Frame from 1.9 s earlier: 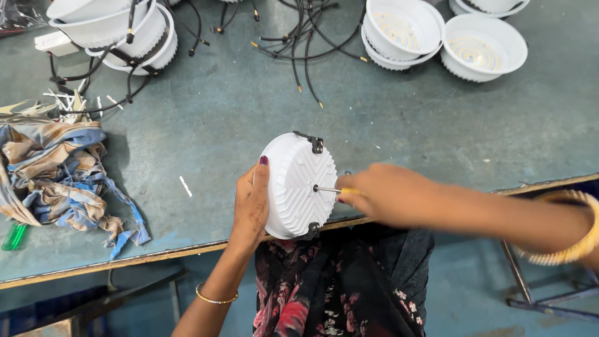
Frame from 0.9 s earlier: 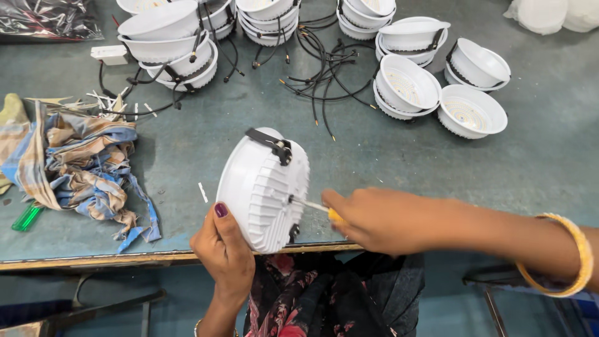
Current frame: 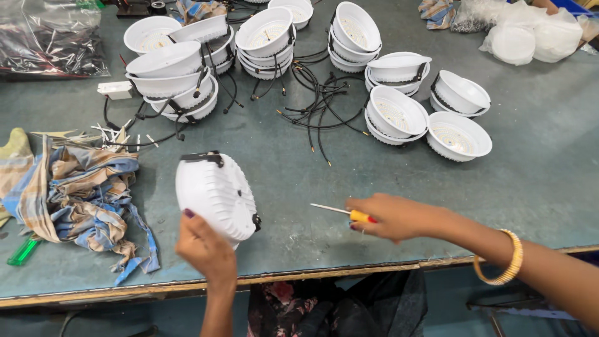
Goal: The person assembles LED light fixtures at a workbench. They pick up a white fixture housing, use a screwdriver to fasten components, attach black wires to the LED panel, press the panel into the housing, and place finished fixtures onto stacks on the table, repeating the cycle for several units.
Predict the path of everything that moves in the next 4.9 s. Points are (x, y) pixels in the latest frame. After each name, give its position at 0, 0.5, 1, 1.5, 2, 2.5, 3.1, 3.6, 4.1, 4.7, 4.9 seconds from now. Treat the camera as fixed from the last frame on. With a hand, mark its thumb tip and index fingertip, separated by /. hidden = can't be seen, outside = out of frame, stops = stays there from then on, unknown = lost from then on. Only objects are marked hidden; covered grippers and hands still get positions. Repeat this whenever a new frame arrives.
white round LED fixture housing: (217, 197) (247, 218) (253, 229) (296, 230) (307, 233) (308, 233) (310, 233) (314, 232) (317, 231) stops
yellow-handled screwdriver: (354, 214) (359, 203) stops
black wire: (324, 126) (324, 126) (303, 120) (413, 198) (359, 235) (355, 234) (363, 242) (404, 244) (371, 247) (369, 245) (361, 245)
left hand: (194, 212)/(210, 215) (216, 226)/(234, 230) (223, 234)/(241, 243) (253, 218)/(275, 216) (270, 212)/(289, 221) (273, 212)/(289, 226) (278, 213)/(293, 225) (284, 213)/(296, 227) (289, 211)/(301, 224) (294, 213)/(307, 224) (296, 211)/(307, 222)
right hand: (357, 224)/(353, 210) (305, 148)/(308, 142) (289, 119)/(286, 113) (398, 189)/(387, 177) (333, 239)/(329, 229) (333, 238)/(330, 228) (337, 241)/(330, 228) (338, 241)/(334, 225) (344, 247)/(346, 228) (343, 243)/(344, 238) (342, 246)/(345, 240)

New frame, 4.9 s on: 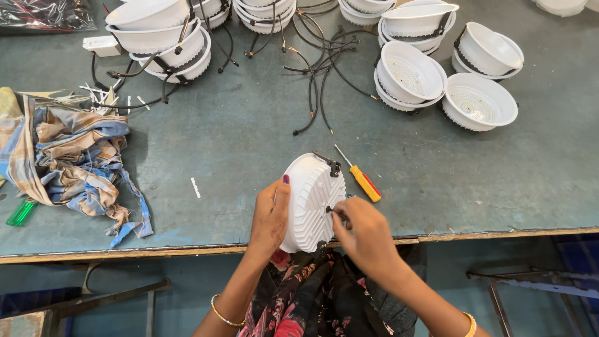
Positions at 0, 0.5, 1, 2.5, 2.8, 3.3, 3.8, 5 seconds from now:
white round LED fixture housing: (313, 202) (313, 202) (317, 204) (330, 211) (331, 208) (342, 234) (325, 186) (278, 104)
black wire: (348, 220) (387, 262) (355, 219) (394, 265) (373, 245) (379, 307) (362, 246) (273, 109)
left hand: (287, 180)/(301, 192) (289, 180)/(303, 194) (295, 184)/(307, 193) (310, 199)/(319, 209) (312, 193)/(320, 204) (360, 293)/(338, 281) (323, 239)/(322, 234) (189, 191)/(178, 186)
right hand: (335, 217)/(339, 211) (334, 213)/(334, 211) (338, 216)/(341, 212) (349, 223)/(347, 229) (353, 229)/(354, 222) (372, 240)/(361, 229) (389, 182)/(355, 175) (309, 93)/(290, 102)

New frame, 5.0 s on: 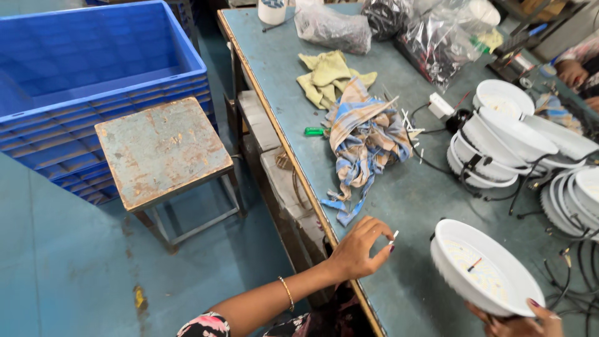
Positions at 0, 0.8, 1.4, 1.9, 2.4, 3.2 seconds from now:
white round LED fixture housing: (485, 269) outside outside outside outside (512, 226)
black wire: (475, 265) outside outside outside outside (449, 249)
left hand: (388, 248)/(387, 237) outside/(375, 336) outside outside outside (384, 264)/(383, 260)
right hand: (531, 306)/(494, 280) outside outside outside outside (512, 234)/(493, 232)

